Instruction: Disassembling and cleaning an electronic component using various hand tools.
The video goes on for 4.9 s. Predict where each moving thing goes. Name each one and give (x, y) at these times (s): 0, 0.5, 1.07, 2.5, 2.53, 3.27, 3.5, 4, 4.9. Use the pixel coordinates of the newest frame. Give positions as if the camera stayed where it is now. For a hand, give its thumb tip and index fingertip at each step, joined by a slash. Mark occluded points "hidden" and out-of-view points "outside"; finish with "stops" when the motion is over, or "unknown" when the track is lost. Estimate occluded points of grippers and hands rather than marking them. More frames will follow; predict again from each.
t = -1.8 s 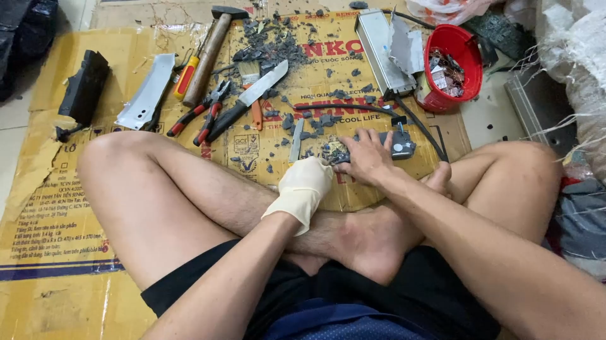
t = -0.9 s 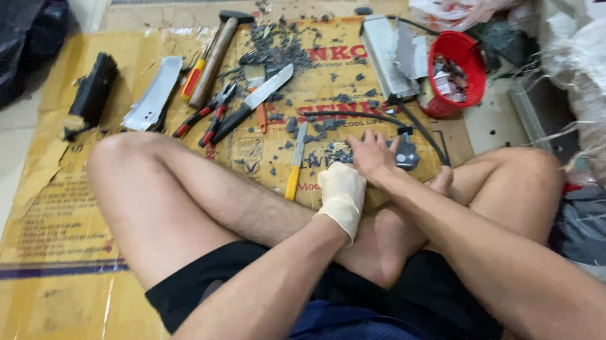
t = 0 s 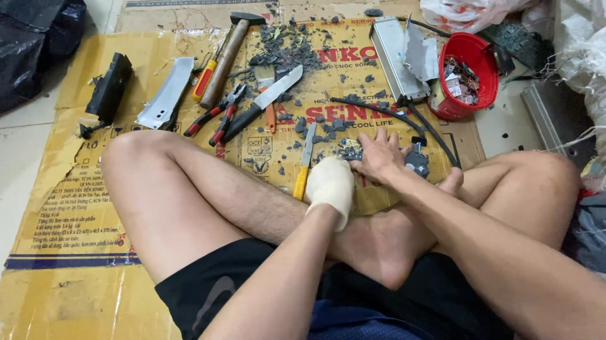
dark grey potted circuit module with cable: (384, 157) (386, 157) (384, 159) (380, 156) (378, 155) (358, 142) stops
small wooden-handled chisel: hidden (338, 158) (333, 168) (325, 167) (323, 166) (321, 160) (322, 161) (322, 161) hidden
left hand: (339, 164)/(344, 175) (332, 156)/(339, 166) (331, 173)/(335, 172) (311, 172)/(315, 175) (309, 170)/(313, 174) (316, 165)/(324, 166) (321, 166)/(326, 165) (318, 167)/(325, 166) (326, 164)/(330, 160)
right hand: (352, 163)/(360, 143) (348, 163)/(360, 141) (350, 173)/(354, 146) (357, 166)/(349, 155) (354, 165)/(347, 154) (342, 162)/(357, 128) (344, 160)/(354, 132) stops

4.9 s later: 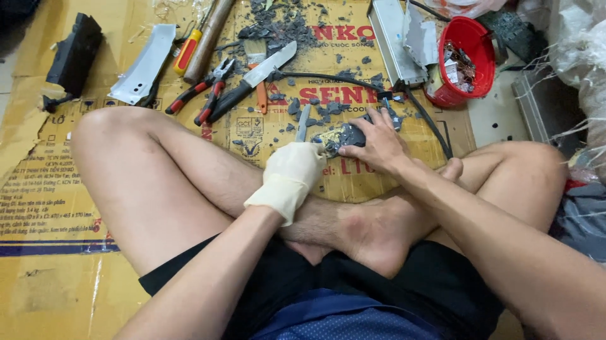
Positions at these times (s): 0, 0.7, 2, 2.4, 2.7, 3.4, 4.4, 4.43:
dark grey potted circuit module with cable: (357, 133) (356, 133) (359, 134) (358, 137) (361, 140) (372, 133) (367, 134) (366, 134)
left hand: (323, 154)/(326, 149) (323, 163)/(323, 157) (359, 162)/(359, 165) (358, 163)/(352, 165) (364, 173)/(354, 176) (325, 146)/(330, 146) (304, 149)/(304, 158) (309, 149)/(308, 155)
right hand: (339, 154)/(349, 122) (338, 154)/(348, 122) (364, 135)/(350, 123) (350, 147)/(353, 126) (348, 146)/(353, 128) (346, 149)/(347, 127) (339, 146)/(343, 131) (339, 146)/(343, 131)

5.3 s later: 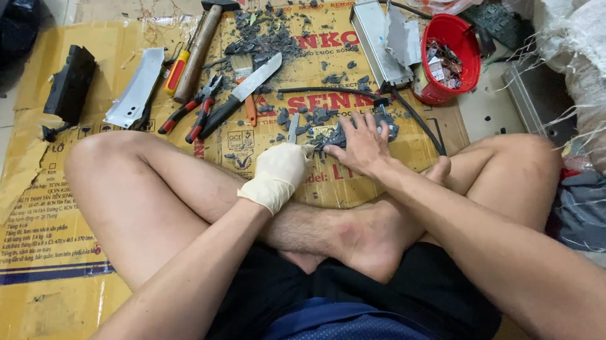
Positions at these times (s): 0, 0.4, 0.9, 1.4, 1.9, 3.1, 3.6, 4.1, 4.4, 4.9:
left hand: (307, 159)/(309, 153) (304, 153)/(308, 152) (328, 145)/(329, 151) (308, 145)/(310, 144) (309, 156)/(315, 153) (310, 150)/(310, 157) (306, 145)/(307, 152) (298, 141)/(297, 140) (298, 165)/(293, 166) (299, 158)/(300, 160)

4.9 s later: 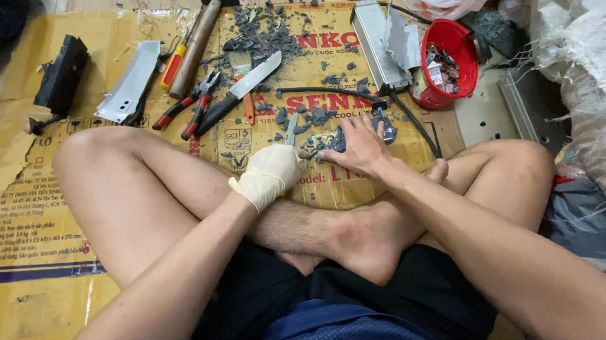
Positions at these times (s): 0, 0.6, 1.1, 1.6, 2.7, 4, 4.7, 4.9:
dark grey potted circuit module with cable: (352, 138) (351, 139) (356, 139) (356, 139) (381, 144) (389, 147) stops
small wooden-handled chisel: (305, 158) (306, 149) (288, 135) (288, 129) (172, 106) hidden hidden hidden
black-handled kitchen knife: (239, 91) (239, 91) (239, 91) (239, 91) (233, 83) (214, 55) stops
orange-handled paintbrush: (245, 85) (245, 85) (245, 85) (245, 85) (245, 85) (294, 166) (301, 114) (273, 71)
left hand: (300, 161)/(300, 162) (302, 151)/(306, 150) (288, 141)/(287, 139) (289, 138)/(277, 148) (250, 114)/(246, 111) (302, 155)/(288, 154) (299, 106)/(299, 107) (263, 67)/(269, 67)
right hand: (320, 152)/(339, 127) (330, 154)/(340, 128) (323, 135)/(346, 128) (361, 84)/(381, 60) (345, 153)/(364, 137) (343, 136)/(361, 122) stops

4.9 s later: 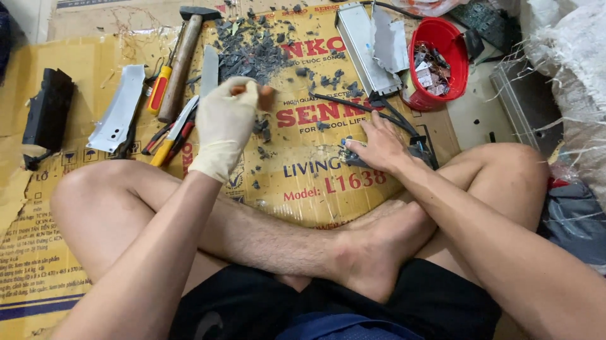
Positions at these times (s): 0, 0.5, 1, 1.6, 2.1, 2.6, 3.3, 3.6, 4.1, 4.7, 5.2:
orange-handled paintbrush: (263, 93) (263, 107) (261, 101) (252, 121) (271, 126) (226, 162) (215, 77) (223, 99) (266, 72) (265, 57) (298, 50)
left hand: (253, 89)/(259, 87) (250, 97)/(254, 96) (254, 92)/(252, 92) (226, 99)/(229, 106) (248, 107)/(255, 107) (199, 140)/(203, 141) (217, 93)/(218, 86) (237, 142)/(225, 131) (253, 98)/(255, 95) (255, 72)/(264, 74) (291, 62)/(297, 64)
right hand: (346, 142)/(363, 124) (347, 143)/(363, 124) (347, 144)/(362, 124) (349, 143)/(364, 125) (348, 143)/(363, 125) (349, 141)/(365, 123) (351, 132)/(361, 123) (360, 96)/(376, 75) (371, 111)/(379, 87) (377, 133)/(392, 114) (370, 132)/(385, 111)

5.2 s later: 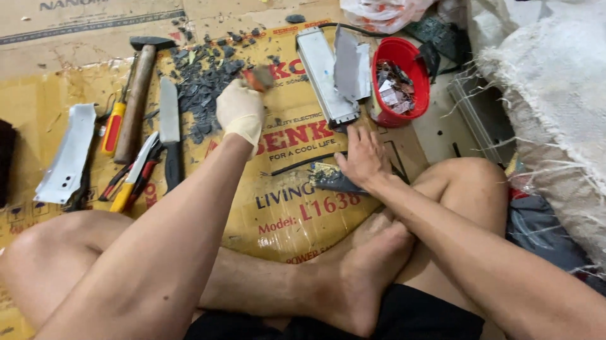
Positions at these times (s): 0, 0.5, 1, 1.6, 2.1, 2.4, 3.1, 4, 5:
dark grey potted circuit module with cable: (348, 179) (348, 179) (348, 179) (348, 179) (348, 179) (348, 179) (305, 188) (282, 194) (295, 181)
orange-handled paintbrush: (253, 79) (223, 160) (239, 164) (242, 163) (238, 164) (233, 163) (226, 172) stops
bent grey metal casing panel: (351, 66) (351, 71) (342, 60) (338, 66) (402, 51) (399, 57) stops
left hand: (247, 92)/(254, 92) (225, 186)/(238, 183) (237, 192)/(247, 188) (239, 191)/(249, 189) (237, 192)/(245, 186) (238, 189)/(244, 184) (259, 178)/(264, 182) (246, 169)/(251, 181) (255, 166)/(255, 173)
right hand: (336, 154)/(349, 131) (331, 112)/(366, 106) (340, 79)/(350, 90) (347, 77)/(351, 79) (427, 73)/(423, 75) (324, 185)/(334, 155) (298, 202)/(302, 173) (327, 127)/(345, 114) (323, 115)/(350, 98)

